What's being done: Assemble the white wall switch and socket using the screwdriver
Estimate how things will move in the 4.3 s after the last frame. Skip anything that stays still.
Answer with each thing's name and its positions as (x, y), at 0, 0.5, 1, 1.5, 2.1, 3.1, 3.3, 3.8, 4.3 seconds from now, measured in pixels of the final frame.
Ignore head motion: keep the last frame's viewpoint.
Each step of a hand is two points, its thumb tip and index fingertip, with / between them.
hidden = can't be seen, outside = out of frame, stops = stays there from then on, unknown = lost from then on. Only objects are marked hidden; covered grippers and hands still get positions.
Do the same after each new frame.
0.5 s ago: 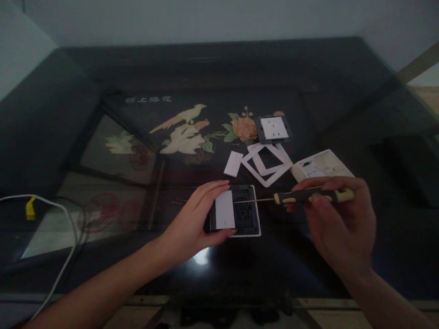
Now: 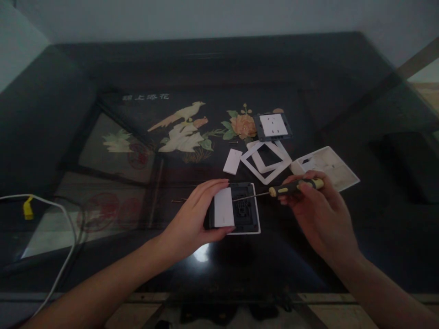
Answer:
yellow and black screwdriver: (283, 190) (286, 193) (300, 190) (309, 186) (280, 199) (273, 191) hidden hidden hidden
white rocker cover: (224, 207) (215, 208) (211, 155) stops
left hand: (229, 223)/(230, 187) (216, 209)/(233, 189) (204, 158)/(223, 154) (208, 182)/(222, 168) (221, 231)/(231, 188) (218, 232)/(227, 189) (219, 229)/(227, 192) (221, 231)/(228, 193) (217, 233)/(229, 194)
right hand: (295, 183)/(303, 180) (304, 184)/(313, 181) (320, 181)/(329, 178) (328, 178)/(338, 160) (266, 199)/(257, 182) (264, 211)/(256, 189) (257, 233)/(247, 197) (259, 230)/(248, 198) (259, 229)/(248, 196)

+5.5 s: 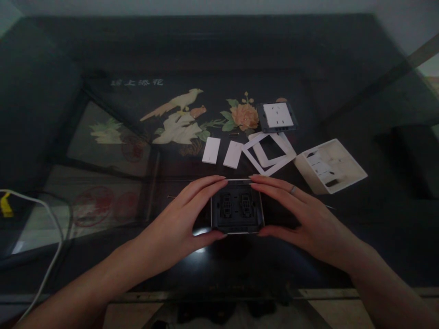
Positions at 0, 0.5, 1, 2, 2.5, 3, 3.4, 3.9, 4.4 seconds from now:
small metal screw: hidden hidden hidden hidden hidden hidden hidden (180, 198) (195, 215)
right hand: (259, 223)/(248, 187) (259, 224)/(249, 189) (260, 224)/(251, 186) (258, 223)/(253, 183) (261, 222)/(252, 183) (261, 222)/(252, 184) (261, 222)/(250, 185) (265, 201)/(251, 192) (186, 189)/(185, 187)

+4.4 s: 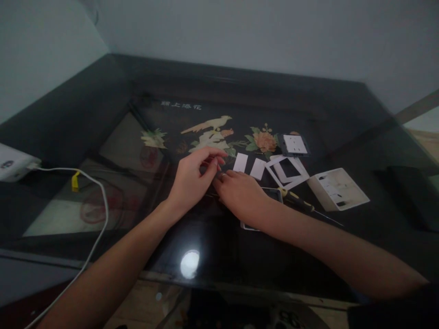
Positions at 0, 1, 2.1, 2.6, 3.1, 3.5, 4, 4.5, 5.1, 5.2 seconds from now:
yellow and black screwdriver: (305, 206) (305, 206) (305, 206) (305, 206) (305, 206) (305, 206) (305, 206) (305, 206) (331, 186) (365, 189)
small metal screw: (235, 207) (273, 244) (281, 207) (279, 207) (279, 210) (278, 207) (278, 208) (279, 204) (279, 208) (279, 208)
left hand: (216, 160)/(227, 157) (268, 231)/(266, 242) (253, 228)/(261, 188) (253, 227)/(262, 188) stops
right hand: (220, 190)/(217, 189) (275, 240)/(276, 237) (289, 206)/(286, 207) (288, 208)/(281, 209) (284, 208)/(283, 211) (288, 207)/(280, 208) (283, 207)/(280, 207) (289, 203)/(284, 201) (321, 189)/(331, 159) (368, 182)/(416, 149)

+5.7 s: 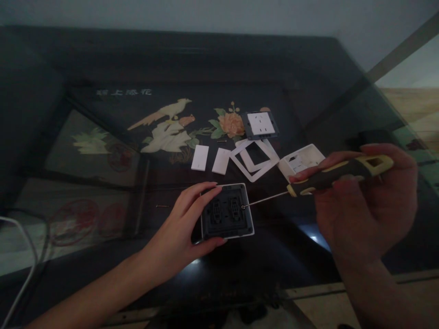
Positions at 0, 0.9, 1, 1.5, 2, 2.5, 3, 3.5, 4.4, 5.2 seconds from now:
yellow and black screwdriver: (319, 183) (314, 200) (305, 201) hidden hidden hidden (290, 209) (287, 202) (291, 205) (298, 201)
right hand: (334, 178)/(368, 152) (299, 214)/(325, 190) (294, 212)/(305, 185) unknown

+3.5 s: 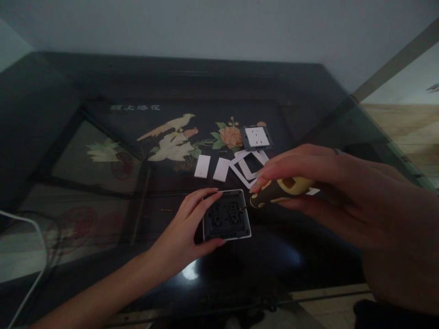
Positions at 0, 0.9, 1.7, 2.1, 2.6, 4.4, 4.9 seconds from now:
right hand: (278, 196)/(247, 181) (283, 203)/(246, 188) (269, 208)/(264, 190) (287, 189)/(258, 161) (291, 196)/(256, 164) (285, 196)/(262, 182) (285, 213)/(268, 193)

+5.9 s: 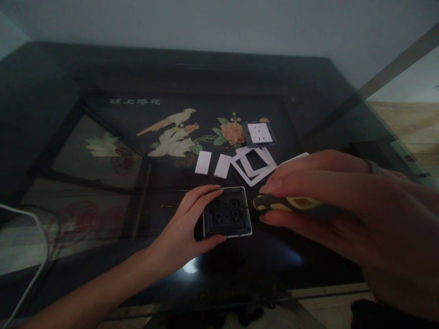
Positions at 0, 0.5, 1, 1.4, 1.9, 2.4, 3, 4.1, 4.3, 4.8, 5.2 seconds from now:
yellow and black screwdriver: (276, 204) (276, 199) (278, 196) (278, 197) (283, 209) (281, 208) (278, 210) (278, 202) (277, 199) (273, 193) (272, 195)
left hand: (218, 230)/(222, 193) (236, 238)/(238, 191) (244, 230)/(245, 191) (244, 230)/(244, 191) (245, 229)/(245, 193) (245, 229)/(244, 192) (246, 230)/(246, 191) (247, 230)/(245, 193) (247, 239)/(241, 187) (223, 234)/(228, 195) (227, 233)/(230, 194)
right hand: (276, 218)/(249, 193) (269, 202)/(254, 180) (269, 194)/(255, 174) (269, 200)/(261, 170) (271, 217)/(270, 192) (265, 217)/(275, 194) (273, 219)/(264, 205) (272, 214)/(260, 180) unknown

